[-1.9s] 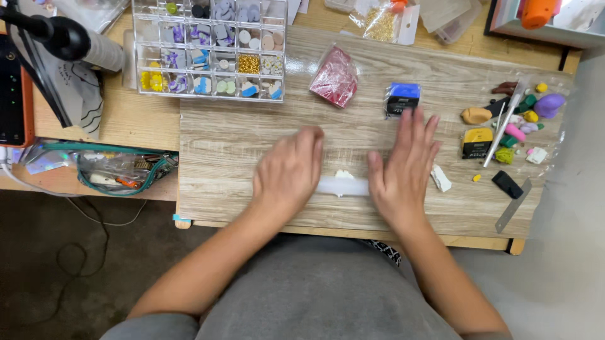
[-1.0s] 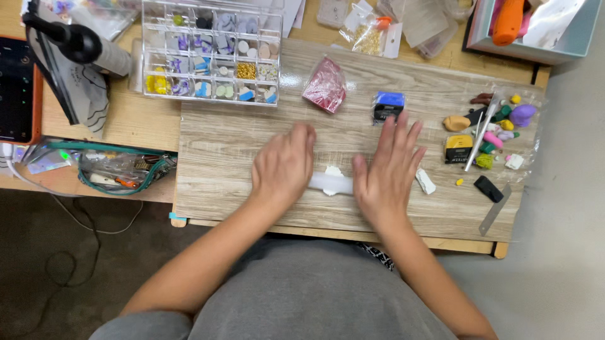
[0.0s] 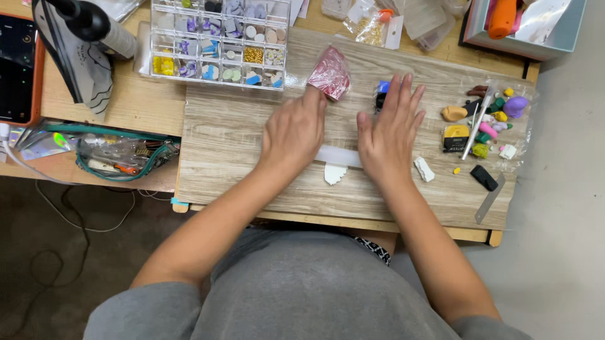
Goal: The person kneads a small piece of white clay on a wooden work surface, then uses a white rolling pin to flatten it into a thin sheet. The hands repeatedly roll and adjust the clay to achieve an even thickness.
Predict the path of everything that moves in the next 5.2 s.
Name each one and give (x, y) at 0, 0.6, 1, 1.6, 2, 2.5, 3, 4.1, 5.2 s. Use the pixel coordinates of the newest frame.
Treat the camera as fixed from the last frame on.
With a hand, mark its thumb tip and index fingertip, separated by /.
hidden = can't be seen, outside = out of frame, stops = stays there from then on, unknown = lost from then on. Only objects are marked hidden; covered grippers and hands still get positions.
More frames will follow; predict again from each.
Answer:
translucent white rolling pin: (337, 156) (337, 169) (397, 156) (384, 141) (332, 166) (334, 170) (335, 162) (336, 158) (328, 163)
flattened white clay piece: (335, 172) (334, 166) (339, 162) (341, 163) (335, 155) (336, 157) (336, 162) (336, 150) (336, 150)
left hand: (322, 105)/(317, 106) (328, 204)/(322, 193) (339, 171)/(331, 165) (336, 158)/(329, 142) (308, 165)/(292, 177) (314, 141)/(300, 155) (320, 125)/(308, 140) (321, 129)/(310, 142) (325, 143)/(312, 154)
right hand: (360, 113)/(396, 77) (358, 188)/(371, 171) (407, 181)/(423, 167) (399, 168)/(414, 152) (355, 180)/(364, 163) (366, 139)/(390, 103) (368, 124)/(398, 89) (365, 128)/(403, 92) (356, 147)/(384, 106)

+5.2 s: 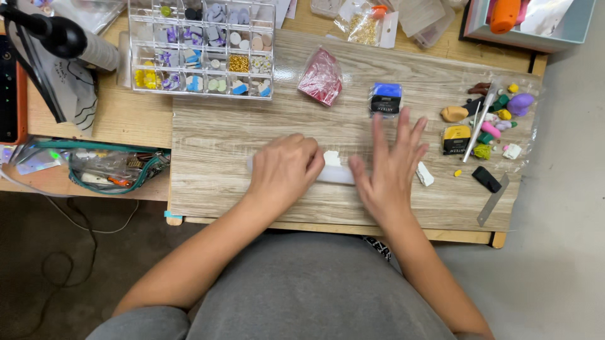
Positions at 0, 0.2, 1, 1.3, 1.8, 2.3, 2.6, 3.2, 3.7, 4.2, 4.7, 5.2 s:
translucent white rolling pin: (323, 173) (316, 196) (327, 230) (330, 226) (344, 230) (410, 187) (419, 185) (430, 187) (372, 187) (321, 182) (326, 174) (326, 169)
flattened white clay piece: (332, 159) (333, 167) (337, 174) (336, 174) (336, 175) (338, 171) (337, 173) (321, 183) (325, 173) (325, 173) (326, 162) (325, 174)
left hand: (319, 152)/(306, 164) (323, 161)/(324, 149) (332, 178)/(326, 177) (328, 186)/(322, 181) (322, 185)/(333, 174) (327, 173)/(334, 162) (324, 164)/(327, 164) (318, 189)/(315, 171) (285, 165)/(287, 151) (292, 161)/(283, 171) (300, 152)/(288, 164) (302, 141)/(292, 153)
right hand: (352, 156)/(381, 112) (335, 205)/(343, 180) (351, 236)/(360, 217) (356, 233)/(368, 215) (369, 238)/(387, 219) (411, 212)/(429, 200) (419, 210)/(437, 201) (429, 216)/(446, 205) (387, 208)/(405, 194) (352, 171)/(364, 175) (361, 151)/(371, 169) (356, 138)/(369, 152)

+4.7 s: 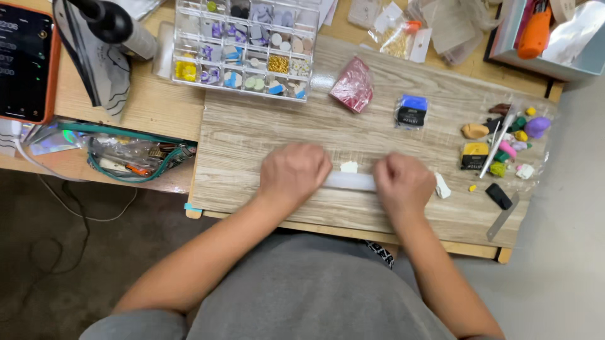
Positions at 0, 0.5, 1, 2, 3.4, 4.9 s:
translucent white rolling pin: (348, 180) (347, 175) (347, 180) (353, 182) (359, 239) (338, 191)
flattened white clay piece: (349, 168) (346, 180) (349, 179) (353, 181) (344, 170) (342, 181)
left hand: (326, 157)/(313, 167) (328, 146)/(317, 157) (330, 155)/(320, 166) (346, 172)/(327, 163) (344, 158)/(339, 154) (322, 165)/(310, 172)
right hand: (382, 160)/(390, 178) (377, 147)/(388, 161) (375, 161)/(384, 177) (382, 164)/(387, 182) (416, 230)/(413, 227) (366, 177)/(380, 201)

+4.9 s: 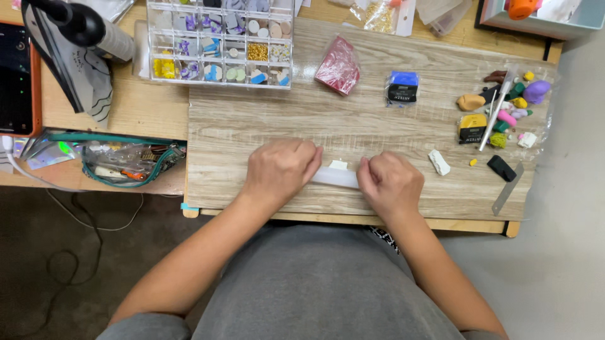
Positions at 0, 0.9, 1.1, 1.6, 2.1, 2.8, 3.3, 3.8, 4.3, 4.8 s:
translucent white rolling pin: (335, 178) (337, 165) (335, 161) (338, 165) (337, 155) (337, 159) (333, 170) (335, 168) (333, 179) (335, 185)
left hand: (316, 152)/(304, 160) (316, 138)/(305, 148) (315, 129)/(305, 139) (319, 141)/(309, 152) (318, 117)/(307, 133) (322, 126)/(309, 140) (310, 122)/(297, 138) (312, 122)/(299, 136) (317, 143)/(304, 154) (322, 154)/(311, 156)
right hand: (362, 161)/(378, 184) (369, 132)/(378, 154) (370, 132)/(377, 155) (369, 134)/(377, 155) (368, 121)/(377, 142) (370, 131)/(378, 155) (375, 136)/(383, 156) (376, 129)/(385, 149) (366, 161)/(373, 183) (346, 190)/(362, 169)

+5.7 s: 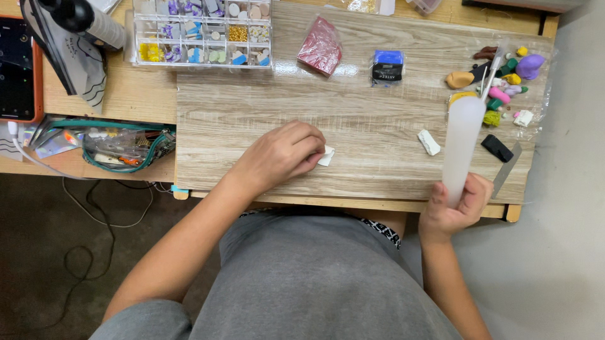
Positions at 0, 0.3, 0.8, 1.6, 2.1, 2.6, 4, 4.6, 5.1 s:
translucent white rolling pin: (460, 154) (421, 153) (403, 149) (332, 154) (333, 147) (330, 151) (334, 137) (331, 154) (330, 148)
flattened white clay piece: (325, 156) (322, 167) (345, 149) (330, 139) (329, 144) (331, 139) (330, 136) (331, 135) (332, 131)
left hand: (322, 151)/(318, 150) (315, 173)/(312, 171) (329, 145)/(329, 142) (305, 132)/(292, 142) (306, 116)/(296, 126) (310, 128)/(299, 137) (313, 110)/(303, 122) (308, 122)/(296, 137) (303, 111)/(293, 127)
right hand: (437, 185)/(459, 176) (410, 184)/(436, 170) (401, 177)/(422, 166) (349, 169)/(365, 145) (368, 103)/(381, 132) (362, 122)/(372, 149) (366, 103)/(377, 129) (368, 122)/(375, 150) (367, 108)/(379, 132)

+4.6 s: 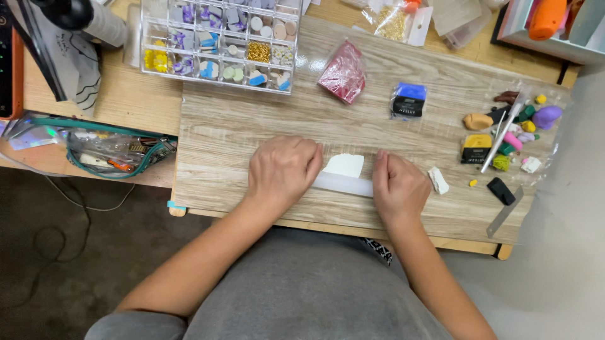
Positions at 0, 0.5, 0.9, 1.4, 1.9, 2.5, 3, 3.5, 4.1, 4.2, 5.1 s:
translucent white rolling pin: (341, 183) (340, 175) (333, 204) (338, 230) (413, 212) (429, 196) (323, 201) (322, 190) (327, 165) (327, 166) (330, 198)
flattened white clay piece: (344, 166) (345, 161) (346, 172) (350, 174) (346, 189) (363, 179) (325, 181) (323, 174) (328, 165) (327, 168) (351, 212)
left hand: (322, 150)/(307, 163) (318, 137)/(304, 153) (333, 173)/(322, 171) (357, 155)/(352, 153) (344, 189)/(336, 181) (353, 191)/(351, 185) (285, 185)/(282, 162) (302, 170)/(285, 123) (306, 122)/(286, 78) (306, 127)/(289, 82) (346, 214)/(339, 205)
right hand: (381, 153)/(385, 181) (382, 136)/(390, 161) (346, 216)/(356, 193) (369, 238)/(377, 223) (415, 231)/(439, 220) (421, 219)/(443, 210) (348, 211)/(362, 193) (356, 182)/(373, 139) (374, 119)/(414, 79) (373, 125)/(413, 83) (363, 218)/(372, 197)

